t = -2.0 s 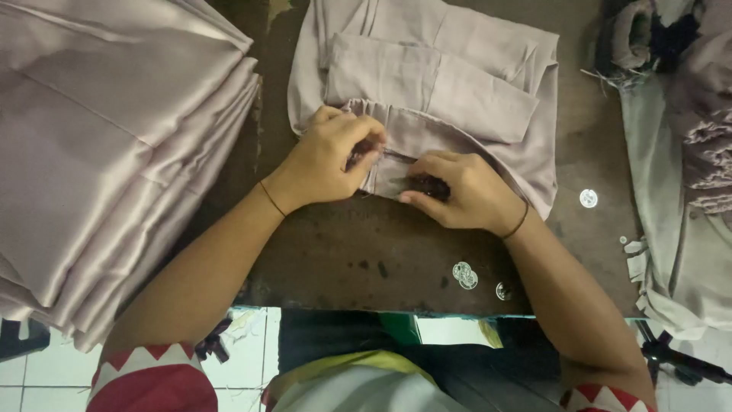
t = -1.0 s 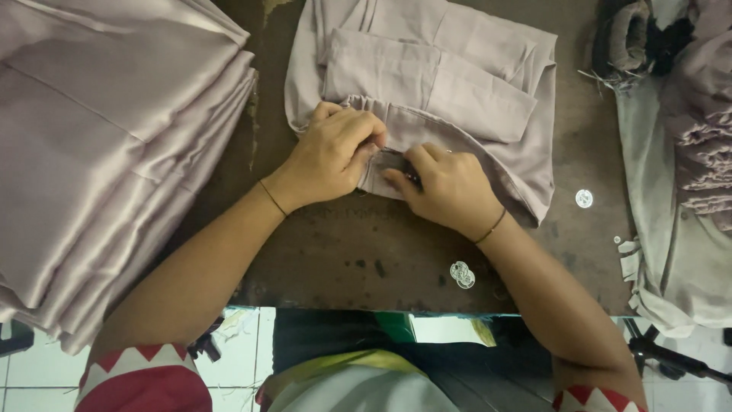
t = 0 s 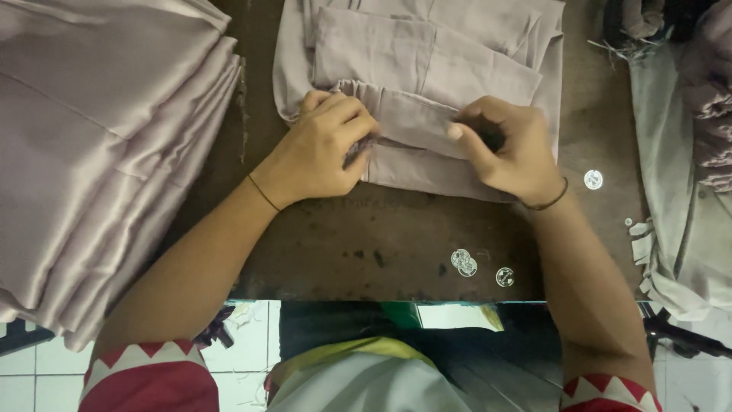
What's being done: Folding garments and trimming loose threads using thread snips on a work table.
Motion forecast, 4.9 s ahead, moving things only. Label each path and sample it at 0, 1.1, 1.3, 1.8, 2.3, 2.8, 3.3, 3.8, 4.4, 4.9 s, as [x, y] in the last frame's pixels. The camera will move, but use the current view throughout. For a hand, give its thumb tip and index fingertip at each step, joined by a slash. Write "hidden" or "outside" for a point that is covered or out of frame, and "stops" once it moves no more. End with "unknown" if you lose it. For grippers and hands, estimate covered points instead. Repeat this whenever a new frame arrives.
dark thread snips: [483, 128] [403, 147] [401, 151] [502, 109] [579, 82] [549, 89] [407, 173] [399, 178] [568, 86] [531, 102]
left hand: [367, 153]/[371, 136] [376, 138]/[366, 137] [378, 136]/[365, 137] [267, 173]/[277, 186] [323, 249]/[316, 257] [362, 181]/[364, 181] [357, 164]/[365, 166] [367, 165]/[368, 167] [241, 209]/[244, 221] [318, 157]/[283, 133]
right hand: [447, 123]/[449, 127] [388, 154]/[403, 144] [391, 155]/[403, 147] [485, 106]/[485, 112] [573, 67]/[559, 72] [546, 85]/[531, 81] [390, 186]/[393, 160] [383, 186]/[386, 170] [540, 80]/[541, 76] [490, 98]/[507, 96]

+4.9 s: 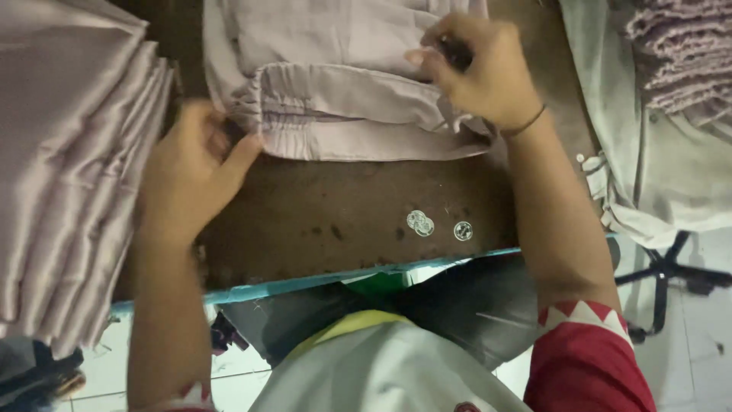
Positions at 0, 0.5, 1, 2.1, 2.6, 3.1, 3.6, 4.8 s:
mauve satin trousers: [345, 57] [357, 42] [355, 45] [359, 46] [352, 39] [356, 27] [363, 25] [352, 57]
dark thread snips: [452, 50] [351, 116] [352, 107] [491, 66] [498, 32] [521, 40] [533, 36] [527, 96]
left hand: [258, 138]/[226, 122] [241, 92]/[249, 92] [223, 84]/[238, 79] [381, 123]/[358, 145] [425, 139]/[409, 126] [423, 130]/[410, 46] [434, 139]/[428, 106] [239, 159]/[230, 119]
right hand: [412, 54]/[430, 49] [345, 145]/[331, 70] [341, 145]/[331, 64] [450, 112]/[514, 110] [474, 63]/[495, 62] [481, 53]/[500, 54] [483, 72]/[522, 62] [511, 123]/[496, 83]

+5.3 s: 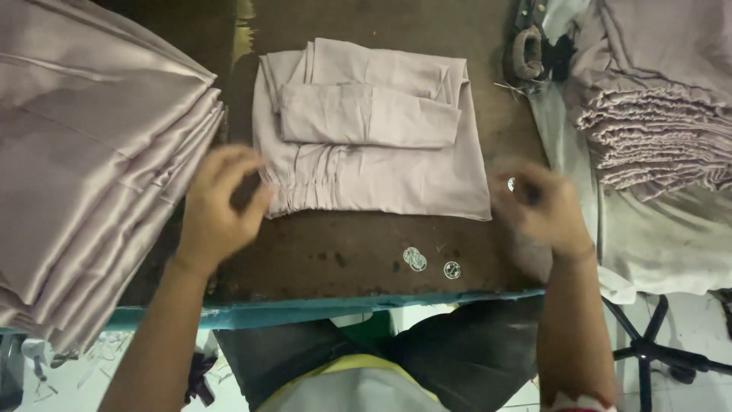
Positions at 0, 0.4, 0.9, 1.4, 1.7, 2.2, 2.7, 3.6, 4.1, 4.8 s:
mauve satin trousers: [368, 132] [370, 131] [369, 126] [371, 127] [375, 130] [376, 133] [372, 130] [367, 134] [403, 154] [391, 156]
dark thread snips: [520, 189] [439, 107] [453, 131] [465, 118] [474, 76] [438, 66] [521, 140] [476, 181] [558, 143] [487, 226]
left hand: [271, 187]/[266, 164] [298, 127]/[289, 88] [296, 140]/[308, 127] [296, 123]/[305, 116] [297, 62]/[303, 29] [327, 49]/[327, 44] [307, 189]/[298, 186] [282, 74]/[277, 58] [268, 179]/[259, 188] [326, 87]/[320, 76]
right hand: [492, 187]/[491, 173] [420, 128]/[426, 93] [435, 138]/[427, 124] [449, 120]/[451, 112] [457, 75]/[459, 62] [428, 77]/[433, 62] [499, 151]/[499, 153] [460, 192]/[470, 187] [535, 139]/[545, 147] [456, 229]/[483, 191]

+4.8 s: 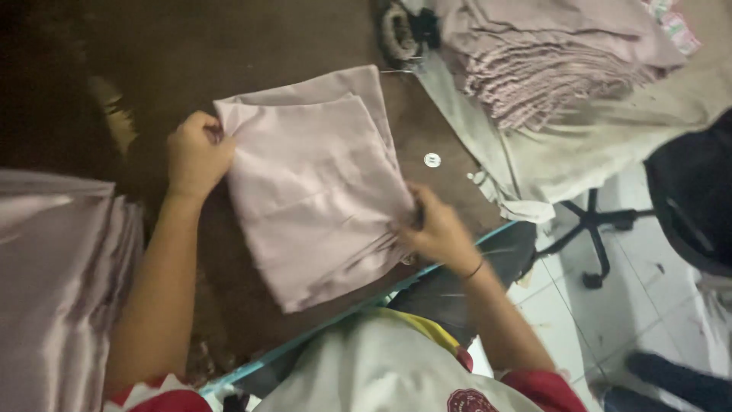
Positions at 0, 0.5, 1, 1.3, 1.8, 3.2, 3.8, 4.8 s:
mauve satin trousers: [315, 183] [335, 173] [333, 167] [326, 182] [354, 200] [307, 216] [219, 259] outside
dark thread snips: [416, 214] [430, 78] [436, 218] [431, 221] [530, 146] [397, 122] [287, 126] [354, 87]
left hand: [228, 138]/[218, 129] [239, 260]/[236, 261] [263, 224]/[246, 224] [264, 242]/[267, 243] [252, 272]/[252, 256] [213, 195]/[159, 182] [142, 330]/[93, 315] outside
right hand: [392, 228]/[403, 183] [410, 92]/[435, 64] [397, 228]/[434, 211] [406, 229]/[413, 220] [482, 171]/[491, 152] [369, 127]/[384, 122] [259, 158]/[273, 149] [324, 91]/[347, 110]

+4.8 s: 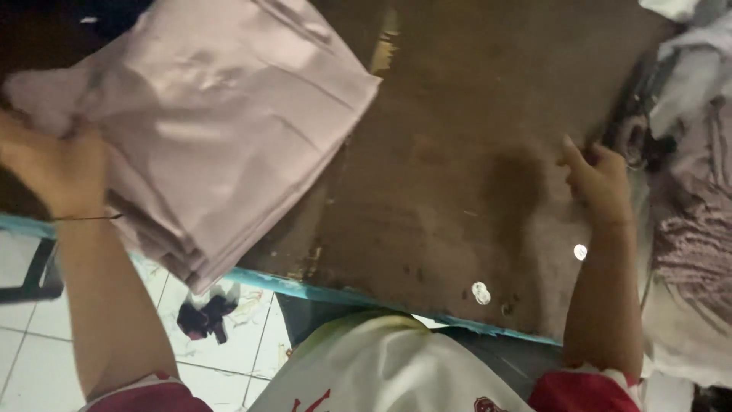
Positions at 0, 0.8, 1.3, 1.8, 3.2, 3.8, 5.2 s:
mauve satin trousers: outside outside outside outside [694, 237] [536, 147] [459, 177]
dark thread snips: [588, 156] [643, 288] hidden hidden outside outside [610, 161]
right hand: [561, 141]/[561, 167] [660, 286]/[642, 281] [691, 218]/outside outside outside [709, 237]/outside [587, 157]/[603, 165]

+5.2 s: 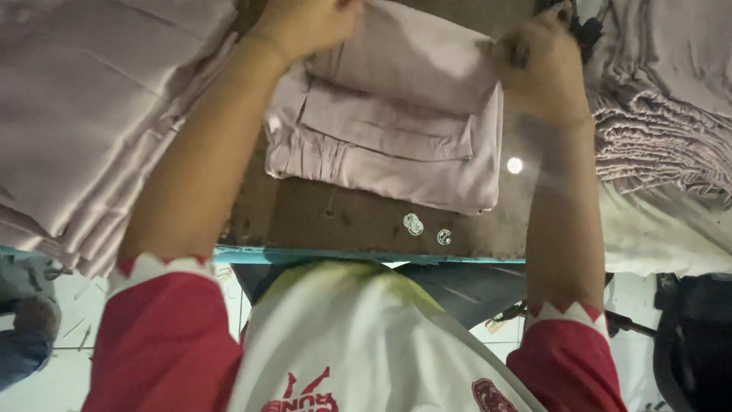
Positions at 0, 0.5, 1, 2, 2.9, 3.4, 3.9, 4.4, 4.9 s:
dark thread snips: [518, 53] [472, 130] [461, 143] [464, 129] [404, 119] [403, 127] stops
left hand: [351, 22]/[334, 31] [326, 130]/[330, 107] [329, 121]/[328, 119] [382, 134]/[386, 117] [375, 106]/[374, 105] [377, 101]/[377, 104] [376, 101]/[377, 103] [386, 107]/[388, 106] [384, 106]/[386, 107]
right hand: [496, 54]/[512, 59] [449, 145]/[440, 127] [436, 170]/[436, 142] [445, 122]/[460, 145] [397, 118]/[394, 100] [392, 130]/[397, 116] [392, 128]/[396, 119] [386, 129]/[390, 118] [388, 130]/[389, 118]

